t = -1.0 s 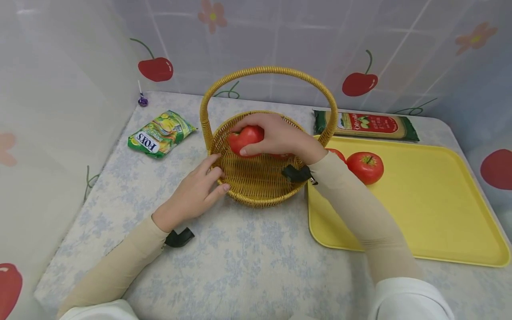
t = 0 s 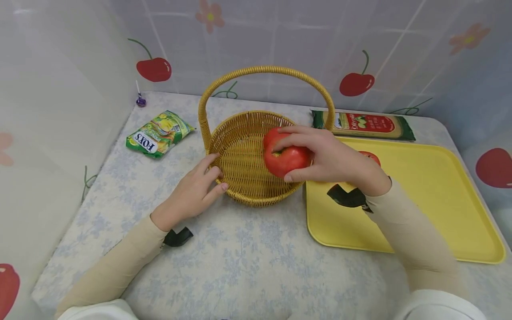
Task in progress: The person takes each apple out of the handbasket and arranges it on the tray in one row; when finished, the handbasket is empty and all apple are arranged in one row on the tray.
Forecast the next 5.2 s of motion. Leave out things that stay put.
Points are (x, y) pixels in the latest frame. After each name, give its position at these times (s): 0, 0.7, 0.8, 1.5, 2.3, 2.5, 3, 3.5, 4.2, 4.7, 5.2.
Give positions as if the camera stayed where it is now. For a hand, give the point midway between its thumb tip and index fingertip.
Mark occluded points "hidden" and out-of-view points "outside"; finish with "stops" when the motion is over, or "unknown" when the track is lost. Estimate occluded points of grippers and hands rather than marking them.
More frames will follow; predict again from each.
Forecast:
red apple: (288, 156) (357, 165) (364, 164) (406, 157) (405, 165) (404, 167) (399, 170) (400, 171) (401, 172) (399, 172) (396, 171)
right hand: (281, 166) (351, 175) (358, 174) (401, 155) (403, 158) (401, 159) (396, 163) (396, 165) (399, 169) (396, 170) (393, 171)

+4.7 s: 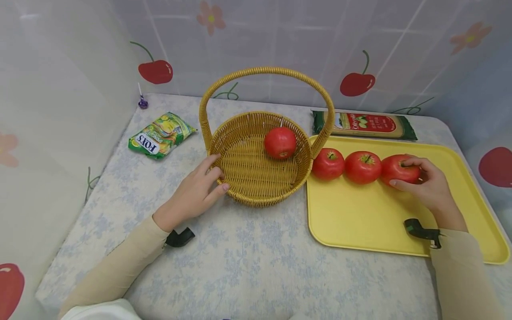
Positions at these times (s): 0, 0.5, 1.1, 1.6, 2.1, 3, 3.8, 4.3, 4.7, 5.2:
right hand: (397, 170) (394, 170) (396, 170) (397, 170) (407, 165) (408, 161) (359, 163) (297, 166) (273, 152) (264, 131)

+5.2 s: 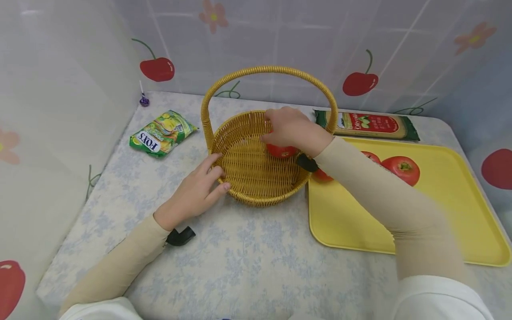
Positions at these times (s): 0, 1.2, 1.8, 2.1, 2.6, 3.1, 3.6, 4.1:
red apple: (282, 144) (281, 147) (282, 150) (282, 154) (282, 157) stops
right hand: (266, 130) (274, 141) (275, 149) (275, 155) (277, 161) (279, 164) (277, 166) (274, 163)

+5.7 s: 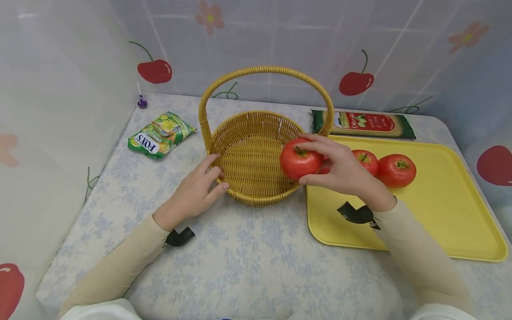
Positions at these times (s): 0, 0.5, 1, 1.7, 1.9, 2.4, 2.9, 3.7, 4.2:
red apple: (302, 160) (325, 168) (377, 166) (440, 162) (445, 162) (445, 167) (437, 174) stops
right hand: (299, 164) (326, 173) (376, 171) (442, 155) (449, 155) (449, 160) (435, 169) (433, 170) (431, 170)

